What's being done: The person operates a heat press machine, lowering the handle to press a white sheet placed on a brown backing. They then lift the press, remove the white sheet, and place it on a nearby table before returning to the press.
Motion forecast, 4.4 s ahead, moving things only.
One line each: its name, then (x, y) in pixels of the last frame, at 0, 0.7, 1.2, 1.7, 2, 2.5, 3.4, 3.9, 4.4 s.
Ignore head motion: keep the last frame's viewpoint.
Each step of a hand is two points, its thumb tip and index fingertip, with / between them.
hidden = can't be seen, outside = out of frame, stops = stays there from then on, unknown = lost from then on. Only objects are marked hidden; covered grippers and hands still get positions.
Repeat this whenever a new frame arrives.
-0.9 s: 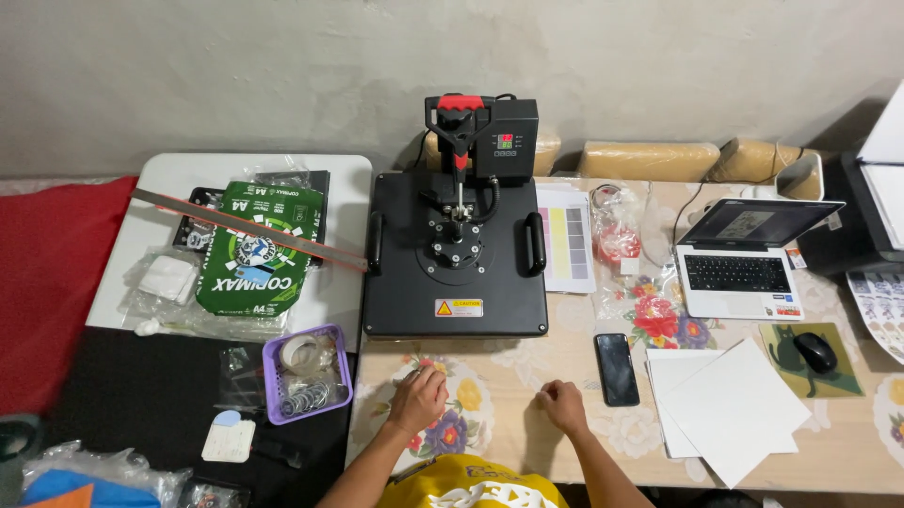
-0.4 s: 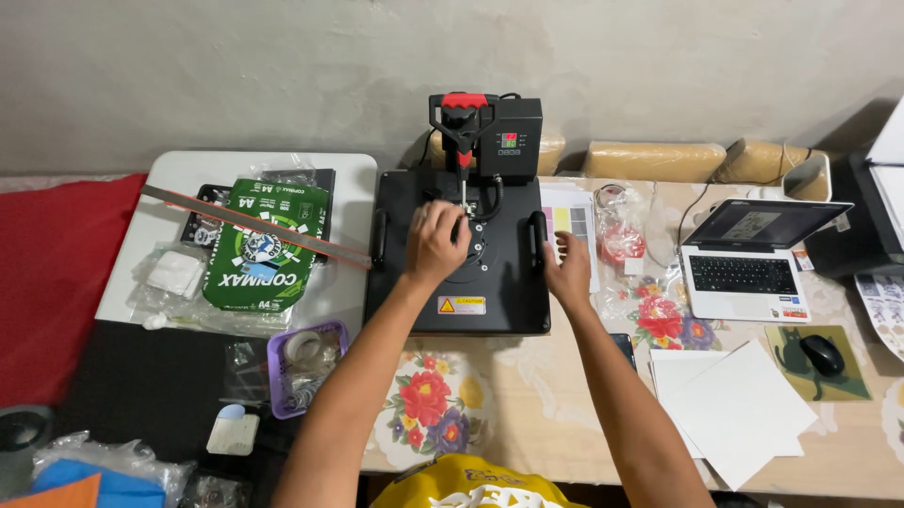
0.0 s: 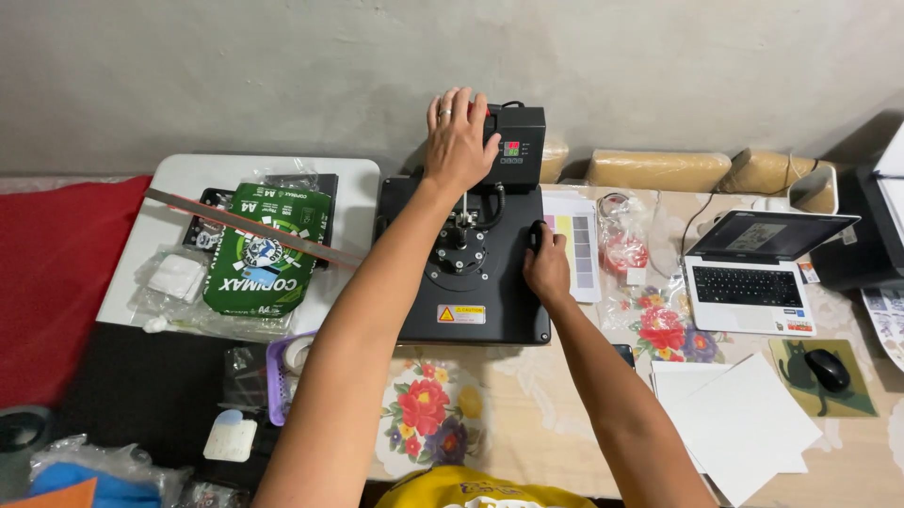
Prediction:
left hand: (497, 134)/(481, 99) (486, 132)/(481, 96) (486, 132)/(481, 97) (488, 135)/(484, 99) (491, 130)/(485, 88) (468, 415)/(467, 405) (454, 406)/(441, 407) (460, 390)/(452, 395) (484, 343)/(478, 345)
right hand: (532, 250)/(543, 224) (513, 195)/(518, 159) (515, 194)/(517, 156) (519, 310)/(522, 311) (534, 397)/(541, 407) (535, 413)/(539, 414) (526, 417)/(530, 414) (512, 393)/(515, 388) (493, 346)/(496, 341)

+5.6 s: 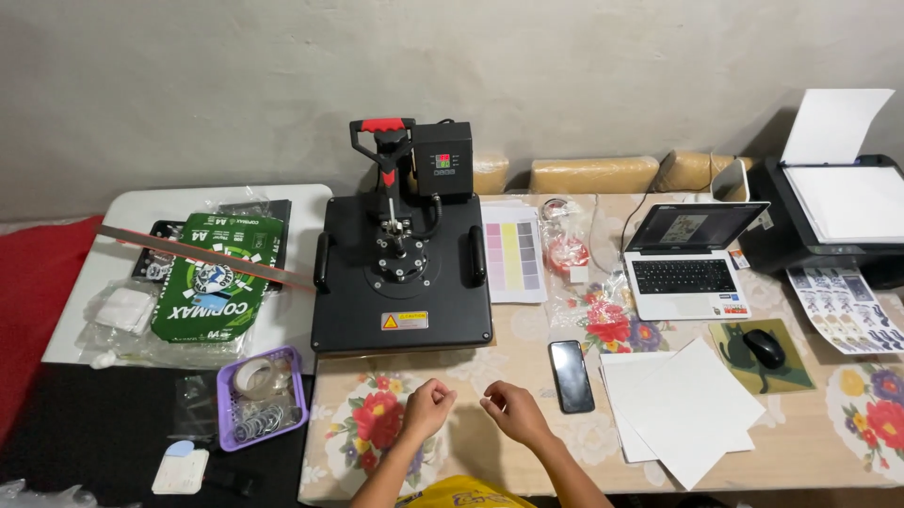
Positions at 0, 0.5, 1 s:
left hand: (455, 393)/(447, 399) (443, 404)/(436, 411) (405, 410)/(399, 417)
right hand: (481, 400)/(484, 399) (466, 411)/(470, 409) (424, 443)/(433, 441)

